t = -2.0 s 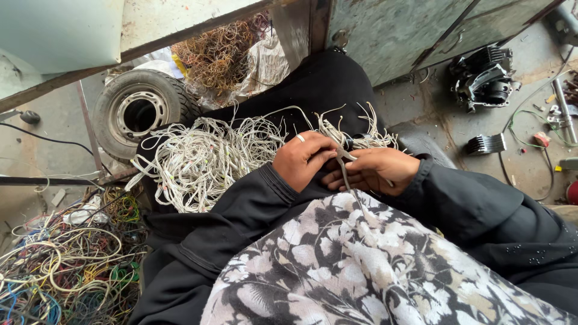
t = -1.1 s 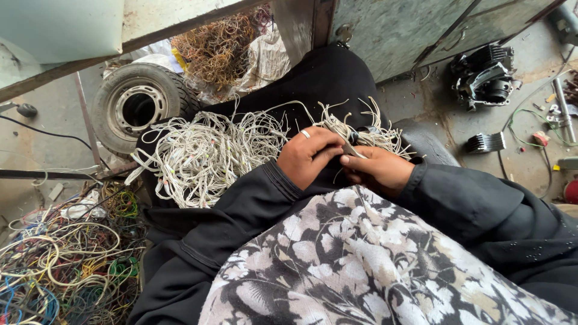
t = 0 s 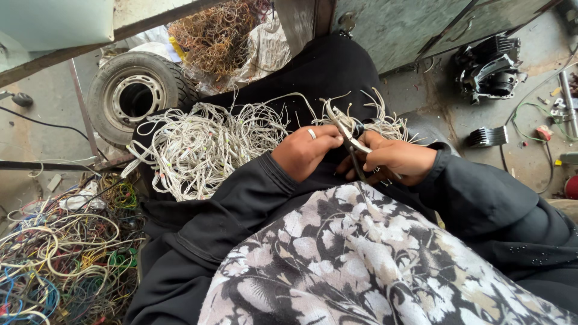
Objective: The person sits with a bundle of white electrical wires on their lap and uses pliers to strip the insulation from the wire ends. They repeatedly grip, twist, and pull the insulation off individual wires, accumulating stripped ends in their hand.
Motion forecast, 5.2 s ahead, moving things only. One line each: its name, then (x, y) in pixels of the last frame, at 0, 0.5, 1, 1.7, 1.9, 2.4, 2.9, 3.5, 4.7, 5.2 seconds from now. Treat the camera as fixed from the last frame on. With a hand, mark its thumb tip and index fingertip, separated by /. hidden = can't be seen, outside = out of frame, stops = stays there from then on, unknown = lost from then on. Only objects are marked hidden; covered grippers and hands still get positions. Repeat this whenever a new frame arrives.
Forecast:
metal pliers: (348, 140) (348, 142) (347, 141) (344, 140) (341, 136) (339, 136) (343, 141) (343, 144) (335, 132) (338, 135)
left hand: (327, 147)/(338, 139) (327, 149)/(336, 140) (330, 150)/(340, 139) (334, 142)/(332, 134) (331, 140)/(328, 133) (326, 139)/(328, 134) (321, 148)/(334, 144) (317, 145)/(333, 137) (319, 129)/(320, 123) (321, 136)/(326, 131)
right hand: (367, 164)/(350, 149) (347, 147)/(348, 151) (349, 147)/(344, 167) (349, 158)/(346, 153) (360, 163)/(343, 149) (361, 142)/(342, 138) (361, 137)/(342, 149) (352, 138)/(344, 149) (352, 148)/(343, 146) (353, 145)/(337, 139)

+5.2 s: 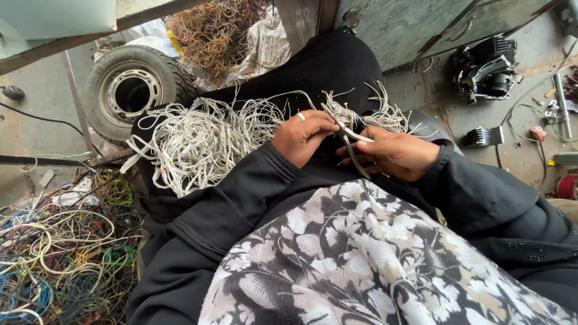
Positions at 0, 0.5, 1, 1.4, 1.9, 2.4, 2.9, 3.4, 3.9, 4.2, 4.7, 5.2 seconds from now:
metal pliers: (345, 132) (348, 135) (352, 138) (350, 129) (351, 128) (350, 125) (359, 114) (359, 116) (360, 112) (355, 121) (344, 145) (344, 140)
left hand: (329, 132)/(335, 127) (326, 137)/(339, 133) (332, 140)/(343, 133) (331, 127)/(331, 125) (224, 45)/(218, 38) outside (325, 126)/(322, 106) (326, 129)/(324, 102) (322, 133)/(317, 107) (319, 127)/(319, 114) (316, 112)/(318, 110) (318, 115)/(317, 114)
right hand: (360, 142)/(344, 136) (364, 128)/(347, 148) (345, 147)/(355, 160) (350, 142)/(353, 153) (356, 142)/(354, 144) (357, 142)/(349, 143) (364, 132)/(356, 129) (365, 131)/(355, 128) (367, 128)/(357, 126) (364, 136)/(352, 134) (354, 159)/(344, 161) (356, 155)/(346, 156)

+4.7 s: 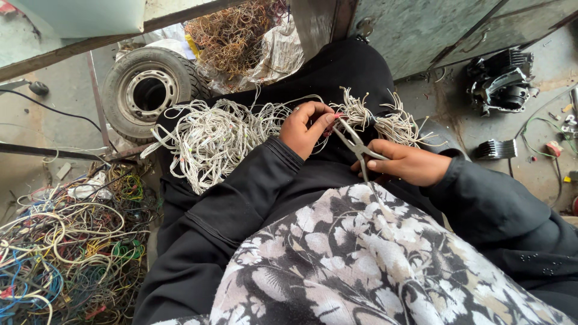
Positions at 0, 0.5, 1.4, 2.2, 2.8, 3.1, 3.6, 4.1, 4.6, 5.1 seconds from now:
metal pliers: (359, 148) (359, 144) (359, 139) (362, 136) (361, 138) (363, 143) (362, 138) stops
left hand: (332, 115)/(334, 113) (335, 117)/(334, 117) (352, 136)/(352, 130) (356, 140)/(352, 131) (350, 138)/(351, 129) (350, 140)/(356, 133) (350, 138)/(354, 130) (352, 139)/(345, 131) (352, 141)/(351, 133) (354, 139)/(352, 130)
right hand: (369, 162)/(358, 164) (371, 159)/(360, 159) (370, 154)/(352, 148) (357, 149)/(360, 157) (368, 157)/(350, 146) (366, 162)/(351, 148) (361, 153)/(358, 159) (357, 157)/(355, 150) (359, 157)/(354, 159) (358, 155)/(362, 163)

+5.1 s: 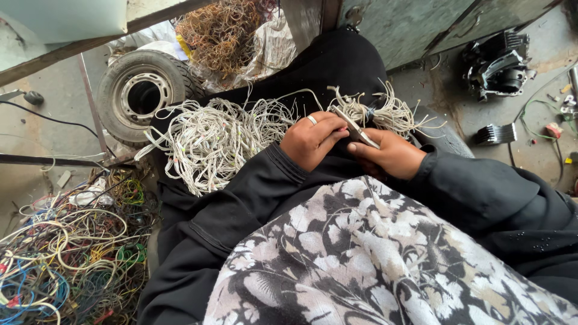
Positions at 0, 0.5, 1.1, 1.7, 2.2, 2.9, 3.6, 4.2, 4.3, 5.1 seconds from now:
left hand: (346, 132)/(344, 124) (341, 132)/(339, 126) (340, 138)/(345, 127) (347, 129)/(337, 127) (338, 120)/(337, 124) (342, 124)/(340, 137) (344, 135)/(330, 134) (346, 137)/(333, 136) (345, 138)/(333, 136) (259, 66)/(259, 61)
right hand: (352, 149)/(356, 156) (356, 148)/(350, 146) (354, 142)/(352, 148) (347, 153)/(347, 154) (342, 153)/(341, 152) (354, 146)/(348, 137) (366, 157)/(359, 141) (364, 157)/(357, 143) (365, 159)/(358, 143) (359, 150)/(354, 148)

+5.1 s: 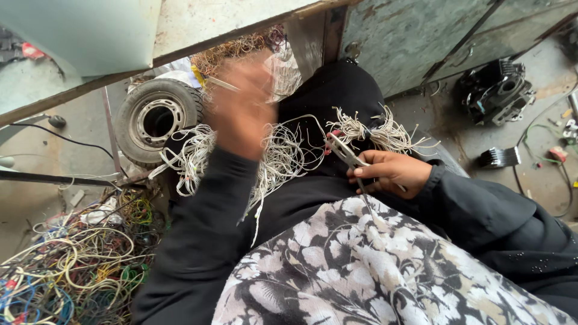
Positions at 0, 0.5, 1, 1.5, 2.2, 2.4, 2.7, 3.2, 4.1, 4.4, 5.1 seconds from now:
left hand: (264, 95)/(264, 90) (111, 60)/(94, 45) (334, 157)/(324, 142) (320, 136)/(319, 128) (330, 150)/(330, 143) (331, 152)/(333, 146) (333, 153)/(334, 147) (334, 147)/(336, 142) (339, 149)/(334, 149) (189, 44)/(190, 30) (257, 67)/(252, 59)
right hand: (358, 169)/(354, 168) (366, 170)/(358, 166) (370, 176)/(356, 167) (364, 179)/(352, 174) (359, 165)/(348, 162) (352, 162)/(345, 161) (348, 161)/(348, 160) (345, 162)/(349, 168) (350, 155)/(350, 161) (351, 170)/(351, 173) (354, 163)/(349, 164)

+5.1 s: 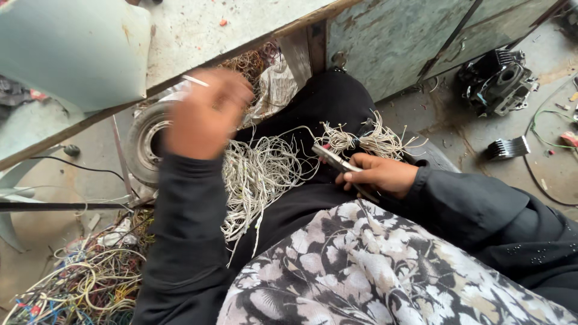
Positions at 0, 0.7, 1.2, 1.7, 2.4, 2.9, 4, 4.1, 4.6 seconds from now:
metal pliers: (338, 162) (351, 144) (346, 145) (353, 133) (354, 136) (351, 138) (350, 145) stops
left hand: (241, 94)/(236, 87) (326, 156)/(326, 145) (331, 156)/(334, 145) (326, 152)/(331, 152) (336, 165)/(327, 156) (324, 155)/(323, 150) (321, 151)/(321, 144) stops
right hand: (348, 174)/(344, 174) (355, 153)/(349, 153) (351, 157)/(338, 150) (357, 143)/(351, 143) (358, 147)/(355, 148) (356, 153)/(349, 148) (354, 158)/(349, 153) stops

